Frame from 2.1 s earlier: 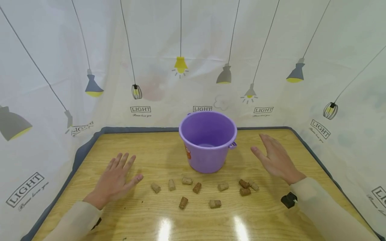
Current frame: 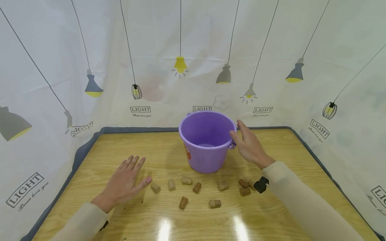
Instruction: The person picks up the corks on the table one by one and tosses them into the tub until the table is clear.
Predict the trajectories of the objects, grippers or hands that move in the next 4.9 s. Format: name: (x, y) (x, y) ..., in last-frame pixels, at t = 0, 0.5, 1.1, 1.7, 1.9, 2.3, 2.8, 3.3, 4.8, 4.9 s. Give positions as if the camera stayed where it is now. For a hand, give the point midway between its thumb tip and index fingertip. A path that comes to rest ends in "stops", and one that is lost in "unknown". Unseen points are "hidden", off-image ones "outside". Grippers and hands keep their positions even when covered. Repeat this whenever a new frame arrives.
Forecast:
light tan cork: (155, 187) (155, 187) (155, 187) (155, 187) (155, 187) (155, 187) (154, 187) (154, 187) (162, 168) (163, 167)

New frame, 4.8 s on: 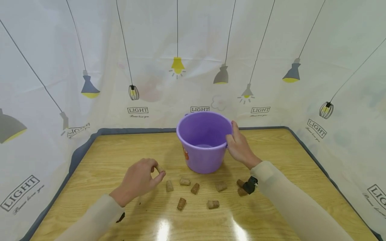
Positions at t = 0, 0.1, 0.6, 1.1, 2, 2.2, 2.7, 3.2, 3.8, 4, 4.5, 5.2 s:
light tan cork: (160, 169) (161, 168) (165, 159) (170, 151) (179, 139) (182, 137) (187, 134) (193, 133) hidden hidden hidden hidden
left hand: (164, 171) (164, 169) (168, 161) (173, 153) (181, 142) (185, 140) (190, 137) (195, 136) (196, 138) (195, 135) (191, 133) (183, 135)

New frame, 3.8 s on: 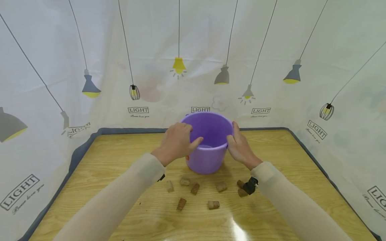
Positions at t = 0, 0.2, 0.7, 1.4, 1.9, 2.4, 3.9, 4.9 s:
left hand: (197, 138) (196, 135) (192, 133) (184, 135) (177, 139) (175, 144) (175, 162) (173, 172)

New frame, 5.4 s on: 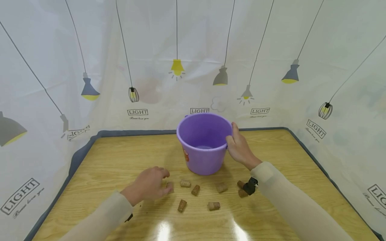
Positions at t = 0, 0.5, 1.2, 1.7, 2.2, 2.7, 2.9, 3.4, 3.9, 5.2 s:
light tan cork: (170, 187) (170, 187) (170, 186) (169, 186) (170, 182) (172, 180) (172, 178) (175, 174) (178, 169) (184, 147)
left hand: (172, 179) (172, 181) (171, 187) (171, 186) (172, 183) (175, 182) (176, 180) (178, 175) (180, 169) (187, 148)

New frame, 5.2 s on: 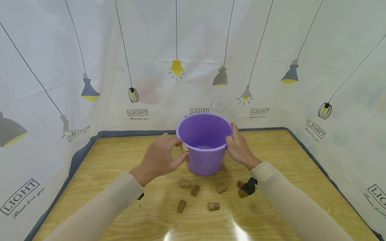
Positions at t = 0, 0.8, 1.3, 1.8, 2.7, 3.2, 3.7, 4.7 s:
light tan cork: (184, 147) (192, 141) (195, 138) (196, 135) hidden hidden hidden hidden
left hand: (187, 148) (193, 143) (196, 140) (197, 138) (196, 135) (194, 137) (190, 139) (184, 146)

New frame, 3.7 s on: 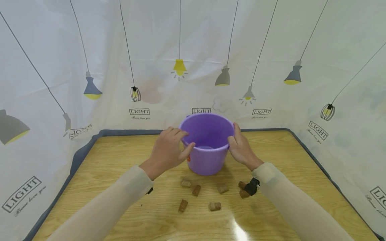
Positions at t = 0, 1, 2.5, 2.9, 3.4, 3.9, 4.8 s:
left hand: (192, 139) (186, 146) (184, 163) (185, 167) (188, 173) (189, 176) (189, 182)

